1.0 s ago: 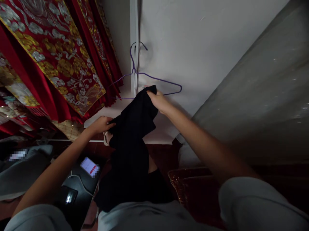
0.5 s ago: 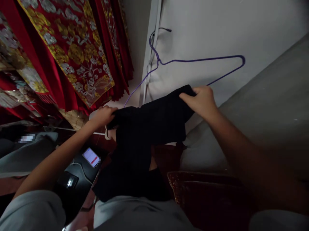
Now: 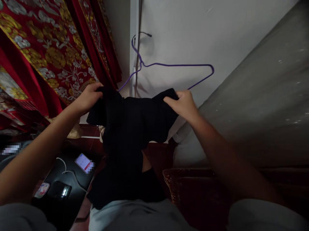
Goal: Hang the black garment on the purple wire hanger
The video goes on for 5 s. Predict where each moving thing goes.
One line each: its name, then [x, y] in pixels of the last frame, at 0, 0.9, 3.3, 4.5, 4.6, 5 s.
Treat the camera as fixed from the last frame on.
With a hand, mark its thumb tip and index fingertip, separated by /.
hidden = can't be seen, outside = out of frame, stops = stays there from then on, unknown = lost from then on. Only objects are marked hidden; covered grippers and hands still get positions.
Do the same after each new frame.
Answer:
black garment: [128, 128] [126, 132] [121, 124] [127, 122] [125, 123] [128, 123]
purple wire hanger: [144, 68] [144, 68] [156, 66] [140, 69] stops
left hand: [101, 100]/[103, 97] [101, 94]/[109, 91] unknown
right hand: [164, 100]/[174, 105] [157, 102]/[161, 107] [165, 98]/[172, 81] [142, 121]/[148, 120] [135, 131]/[139, 131] [136, 139]/[144, 152]

